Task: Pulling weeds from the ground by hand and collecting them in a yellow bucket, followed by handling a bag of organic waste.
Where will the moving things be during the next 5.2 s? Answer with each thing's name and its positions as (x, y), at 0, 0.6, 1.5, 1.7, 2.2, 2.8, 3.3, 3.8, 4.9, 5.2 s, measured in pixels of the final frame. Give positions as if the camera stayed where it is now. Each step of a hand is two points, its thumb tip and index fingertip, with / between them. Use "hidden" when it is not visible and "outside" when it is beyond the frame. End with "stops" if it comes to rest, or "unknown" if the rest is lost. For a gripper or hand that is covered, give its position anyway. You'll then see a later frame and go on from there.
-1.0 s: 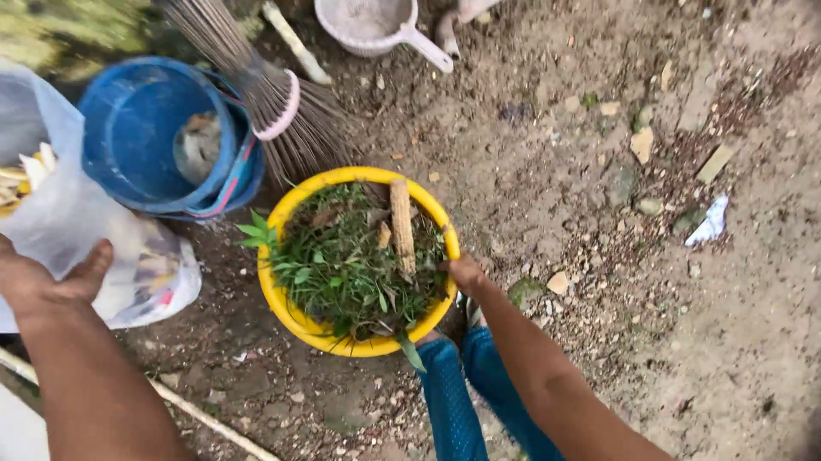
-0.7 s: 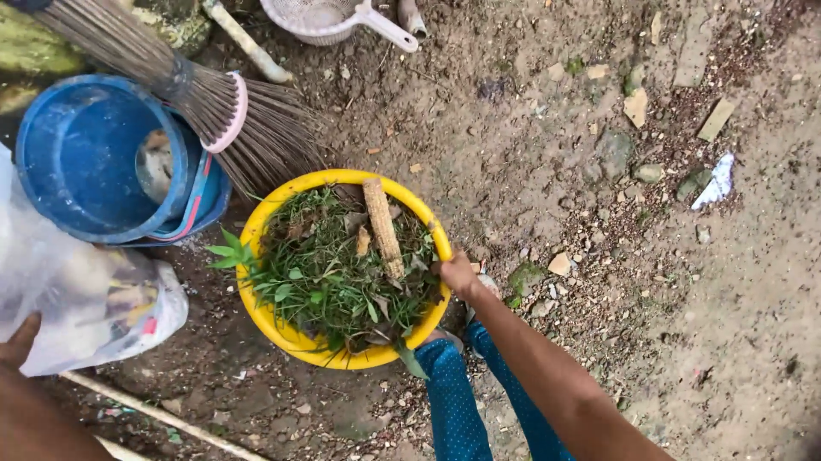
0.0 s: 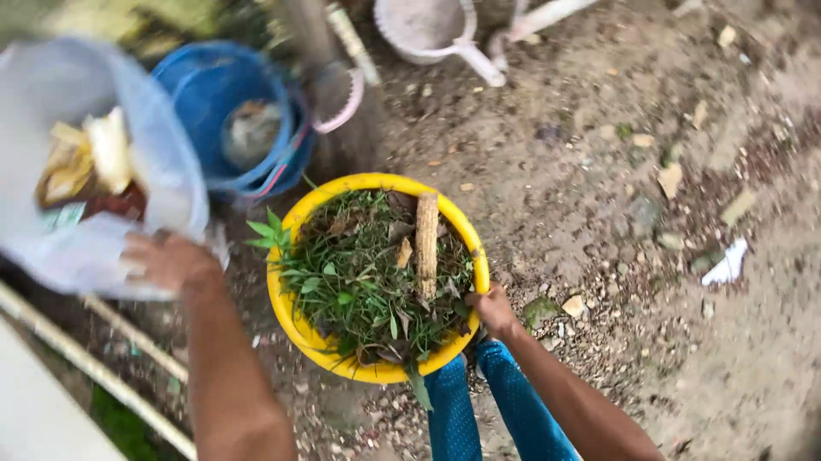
yellow bucket: (377, 278) (310, 305) (409, 322) (451, 329) (488, 295) (614, 243) (820, 80) (761, 60) (794, 82) (794, 82)
translucent plastic bag of peels: (96, 173) (31, 215) (125, 278) (174, 291) (174, 265) (419, 266) (726, 72) outside outside outside
bunch of green weeds: (364, 277) (283, 318) (383, 330) (429, 333) (475, 294) (616, 235) outside (779, 41) outside outside
left hand: (201, 232)/(161, 234) (161, 285)/(158, 286) (269, 396)/(274, 379) (310, 393)/(311, 393) (309, 370)/(316, 380) (521, 282)/(510, 337) outside/(813, 72) outside outside outside/(816, 95)
right hand: (466, 302)/(468, 295) (396, 331)/(400, 322) (507, 365)/(520, 351) (548, 377)/(558, 367) (570, 379)/(586, 371) (714, 331)/(730, 320) outside (757, 145)/(753, 153) outside outside

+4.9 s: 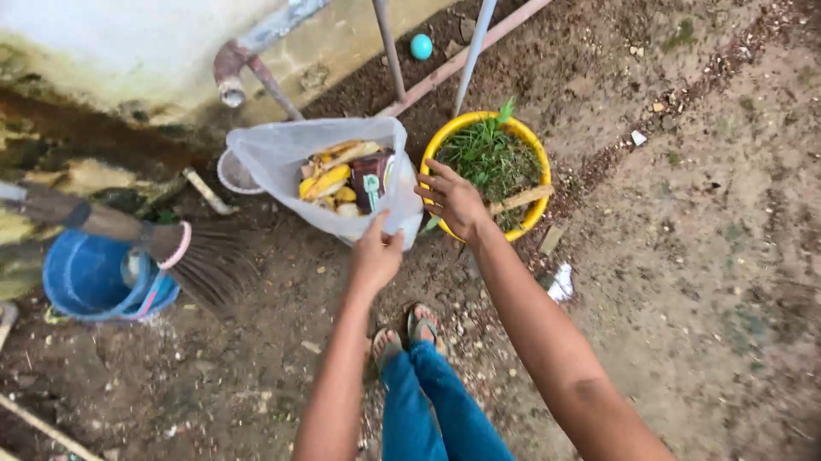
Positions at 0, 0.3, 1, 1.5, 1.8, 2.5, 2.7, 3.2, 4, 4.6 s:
translucent plastic bag of peels: (333, 177) (328, 185) (324, 179) (364, 164) (383, 133) (385, 117) (379, 119) (379, 119) (379, 119) hidden
bunch of green weeds: (489, 164) (489, 164) (489, 164) (489, 164) (489, 164) (489, 164) (489, 164) (489, 164) (489, 164) (489, 185)
left hand: (402, 235)/(390, 217) (336, 255)/(323, 247) (282, 168)/(244, 183) (306, 169)/(313, 171) (311, 137)/(321, 151) (322, 122)/(304, 109) (377, 119)/(366, 102) (482, 138)/(482, 129) (486, 158)/(486, 140) unknown
right hand: (431, 181)/(428, 161) (388, 224)/(382, 201) (356, 146)/(355, 100) (421, 89)/(425, 96) (461, 60)/(454, 77) (453, 69)/(458, 67) (446, 81)/(451, 58) (504, 130)/(513, 109) (476, 193)/(483, 159) (504, 174)/(499, 153)

